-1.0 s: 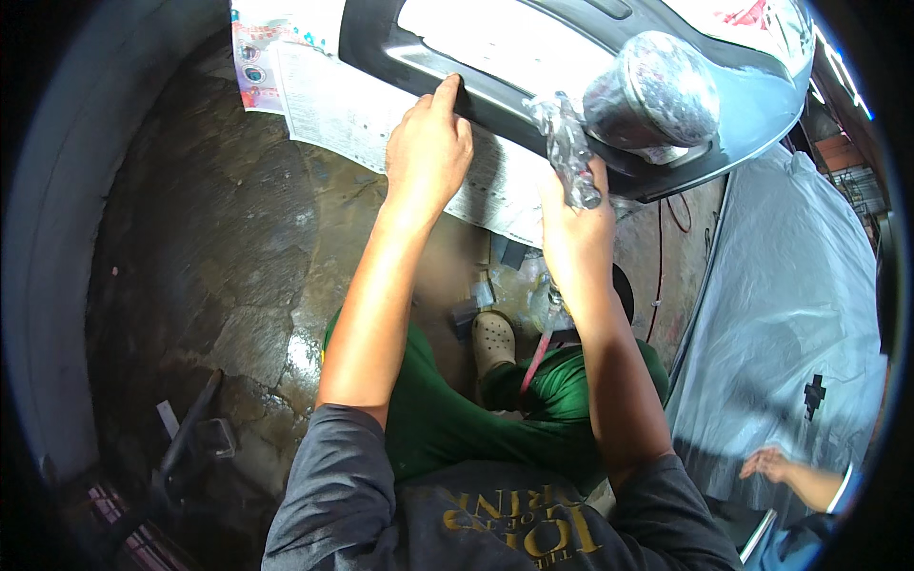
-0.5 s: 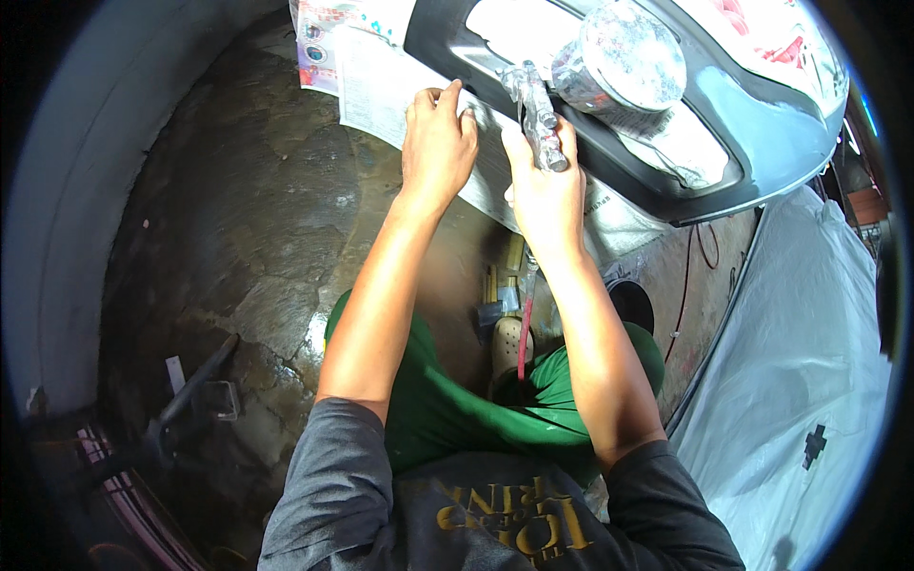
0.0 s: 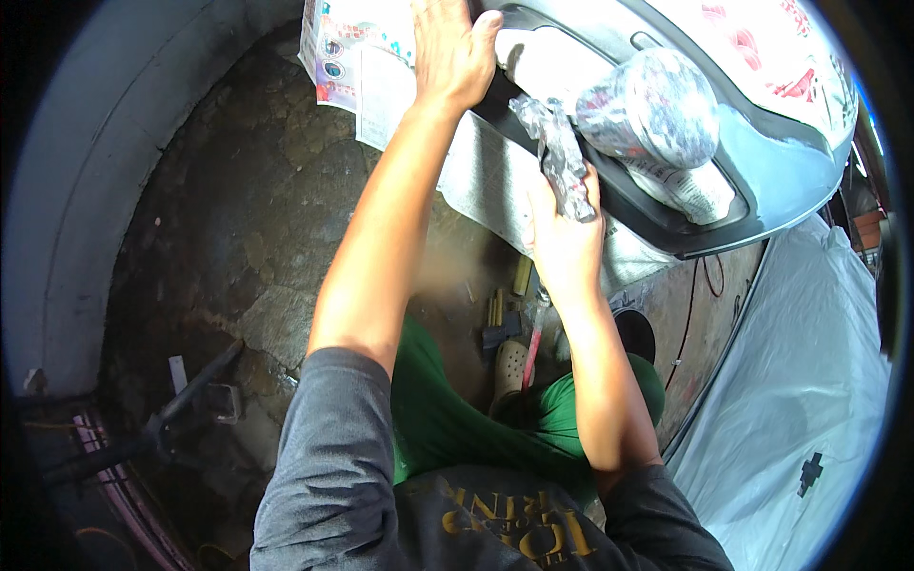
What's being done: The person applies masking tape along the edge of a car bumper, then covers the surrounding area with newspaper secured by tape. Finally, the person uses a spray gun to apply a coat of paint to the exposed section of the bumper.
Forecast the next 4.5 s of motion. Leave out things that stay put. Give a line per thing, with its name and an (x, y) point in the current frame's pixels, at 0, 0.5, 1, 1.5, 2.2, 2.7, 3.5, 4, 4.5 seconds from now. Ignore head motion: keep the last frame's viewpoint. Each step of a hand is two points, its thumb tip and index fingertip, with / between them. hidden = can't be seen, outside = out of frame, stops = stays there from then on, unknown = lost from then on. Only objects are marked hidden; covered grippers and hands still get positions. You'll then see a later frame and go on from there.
paint spray gun with metal cup: (600, 128) (548, 85) (583, 76) (641, 133) (615, 135) (620, 172) (604, 115) (604, 131) (718, 282)
red air hose: (533, 354) (519, 346) (510, 344) (532, 361) (533, 375) (551, 388) (554, 368) (744, 365) (598, 419)
left hand: (494, 20)/outside (455, 87)/(409, 67) (477, 31)/(420, 4) (491, 48)/(443, 15) (447, 65)/(412, 63) (544, 151)/(491, 118) (481, 51)/(409, 22) (456, 53)/(384, 21) (575, 237)/(584, 195)
right hand: (529, 178)/(547, 164) (486, 141)/(513, 115) (502, 120)/(533, 110) (554, 178)/(584, 158) (538, 198)/(563, 171) (553, 224)/(572, 205) (532, 175)/(553, 154) (552, 210)/(575, 181) (666, 287)/(669, 282)

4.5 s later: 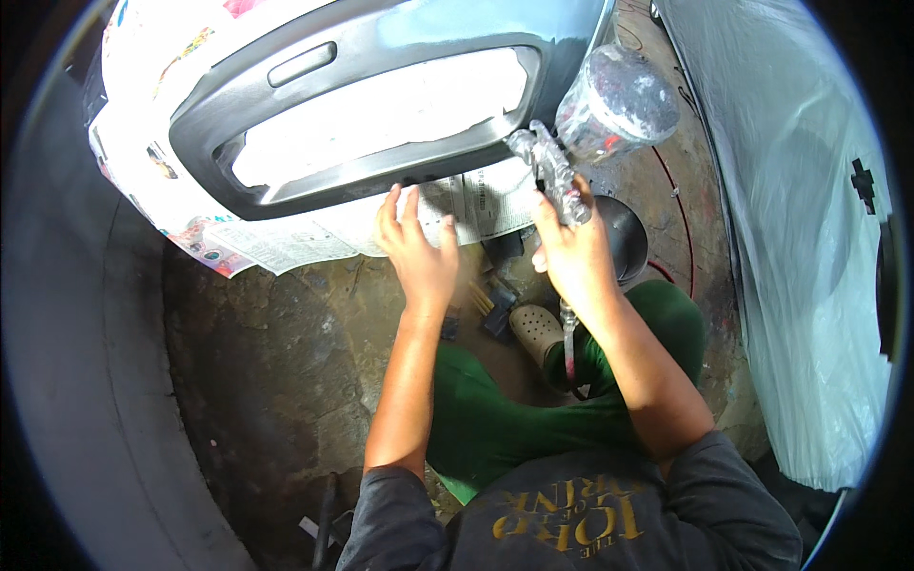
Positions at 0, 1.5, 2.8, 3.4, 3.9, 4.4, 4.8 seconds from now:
paint spray gun with metal cup: (580, 136) (587, 136) (601, 111) (651, 122) (663, 118) (608, 183) (656, 144)
red air hose: (570, 357) (576, 356) (571, 350) (720, 283) (730, 276) (711, 242) (766, 197)
left hand: (441, 219)/(409, 189) (516, 178)/(492, 132) (469, 196)/(449, 149) (494, 106)/(507, 74) (490, 99)/(497, 70) (473, 277)/(462, 254) (519, 435)/(469, 413)
right hand: (526, 198)/(540, 181) (534, 187)/(540, 175) (557, 177)/(564, 162) (596, 167)/(594, 152) (606, 155)/(595, 143) (558, 208)/(560, 207) (631, 175)/(624, 173)

